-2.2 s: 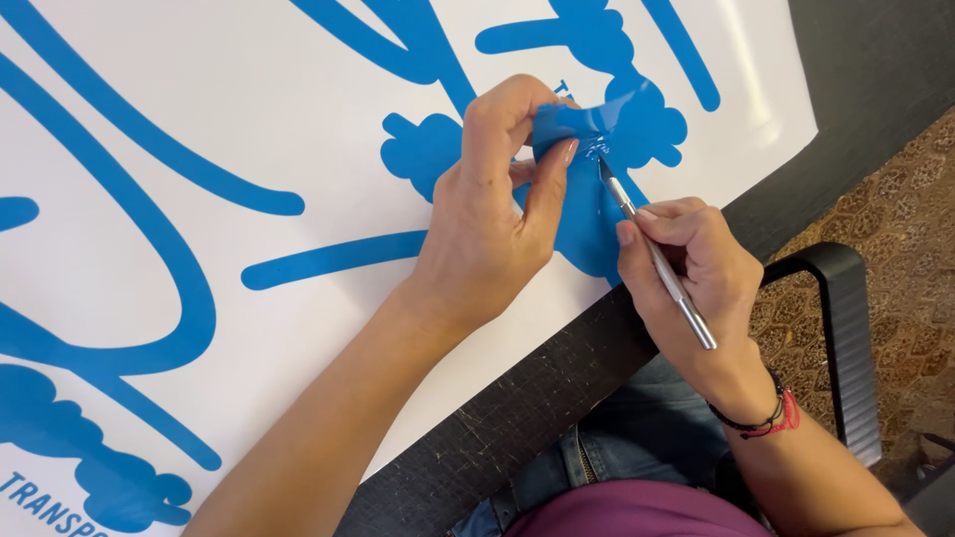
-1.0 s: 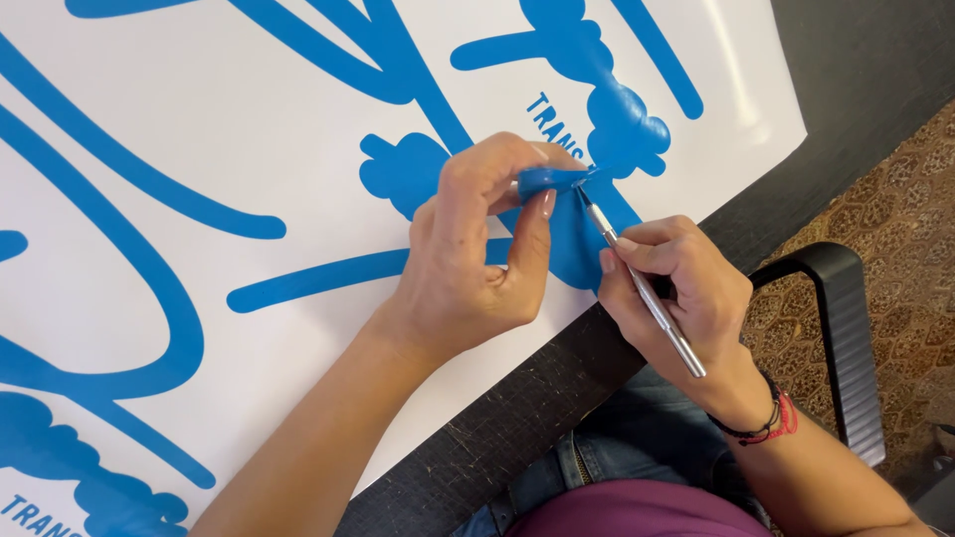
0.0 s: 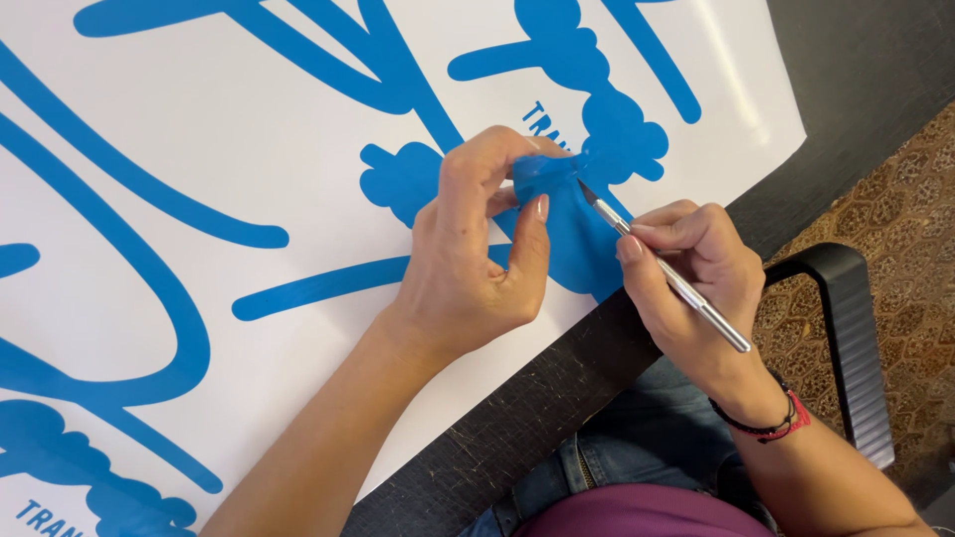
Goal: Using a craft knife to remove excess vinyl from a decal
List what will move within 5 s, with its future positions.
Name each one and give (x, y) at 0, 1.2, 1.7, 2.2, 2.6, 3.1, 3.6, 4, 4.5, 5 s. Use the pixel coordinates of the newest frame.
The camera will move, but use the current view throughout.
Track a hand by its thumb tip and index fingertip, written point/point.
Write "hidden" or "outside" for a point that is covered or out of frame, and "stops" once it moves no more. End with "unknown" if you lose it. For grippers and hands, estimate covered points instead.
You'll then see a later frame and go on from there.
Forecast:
silver craft knife: (664, 268) (786, 156) (719, 92) (709, 95) (740, 87) (739, 132) (737, 131) (723, 110) (723, 114) (786, 90)
blue excess vinyl piece: (549, 179) (604, 220) (608, 209) (610, 211) (608, 212) (611, 213) (609, 213) (604, 208) (630, 240) (658, 239)
left hand: (546, 206)/(535, 146) (566, 265)/(605, 246) (582, 257)/(601, 243) (590, 256)/(593, 255) (585, 267)/(594, 266) (590, 268)/(596, 263) (592, 266)/(598, 259) (592, 262)/(599, 257) (646, 351)/(659, 351) (640, 322)/(657, 331)
right hand: (626, 241)/(648, 249) (731, 133)/(733, 137) (672, 107)/(678, 112) (660, 110)/(665, 116) (688, 101)/(690, 116) (693, 141)/(691, 146) (689, 138)/(687, 143) (671, 119)/(672, 133) (668, 123)/(677, 133) (752, 92)/(745, 113)

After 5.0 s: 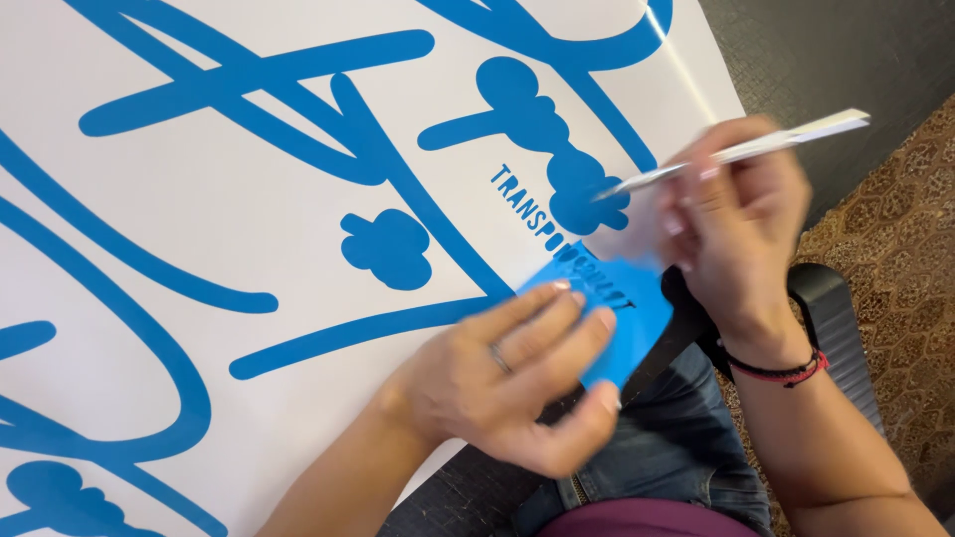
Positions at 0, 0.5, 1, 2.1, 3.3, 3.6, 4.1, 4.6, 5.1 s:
silver craft knife: (728, 155) (673, 342) (680, 364) (693, 238) (649, 283) (685, 287) (682, 225) (690, 241) (700, 208)
blue excess vinyl piece: (609, 306) (561, 271) (602, 346) (642, 339) (603, 335) (600, 330) (615, 332) (613, 325) (619, 333)
left hand: (599, 381)/(606, 398) (526, 294)/(520, 291) (605, 407)/(594, 425) (612, 377)/(637, 391) (657, 365)/(663, 370) (588, 339)/(585, 333) (598, 347)/(591, 329) (591, 339)/(586, 333) (596, 347)/(592, 341)
right hand: (696, 158)/(694, 174) (637, 312)/(661, 319) (621, 336)/(641, 322) (656, 246)/(640, 237) (632, 296)/(619, 311) (633, 320)/(643, 230) (639, 246)/(621, 222) (637, 249)/(643, 244) (651, 230)/(648, 217)

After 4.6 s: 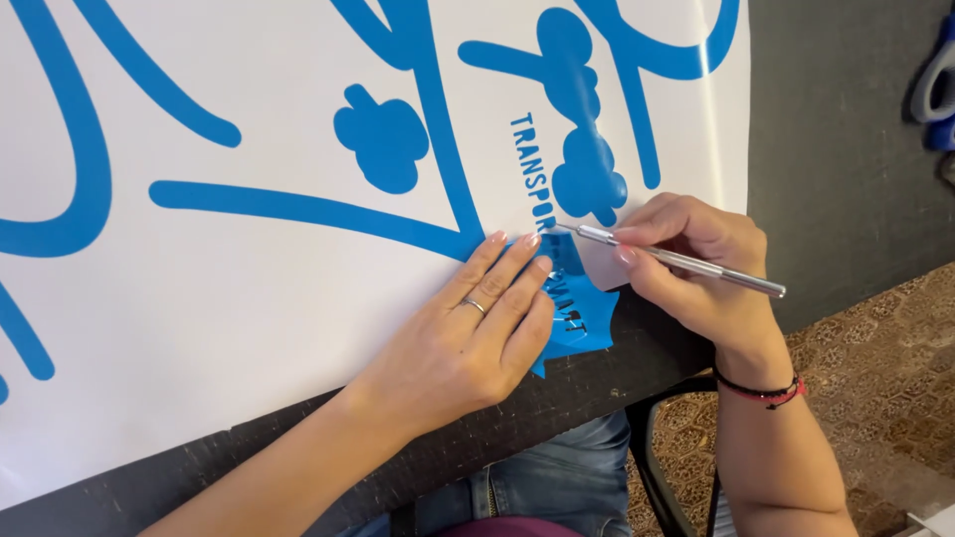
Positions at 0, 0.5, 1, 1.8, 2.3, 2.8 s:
silver craft knife: (671, 258) (695, 228) (665, 341) (621, 337) (618, 337) (632, 345)
blue excess vinyl piece: (575, 306) (577, 316) (559, 260) (556, 259) (538, 271) (537, 265)
left hand: (548, 312)/(545, 304) (549, 321)/(547, 315) (469, 296)/(536, 236) (499, 295)/(544, 234) (519, 303)/(538, 245) (513, 300)/(539, 241)
right hand: (621, 249)/(628, 246) (644, 231)/(643, 221) (622, 293)/(650, 312) (581, 289)/(601, 293) (584, 285)/(597, 303) (602, 295)/(619, 311)

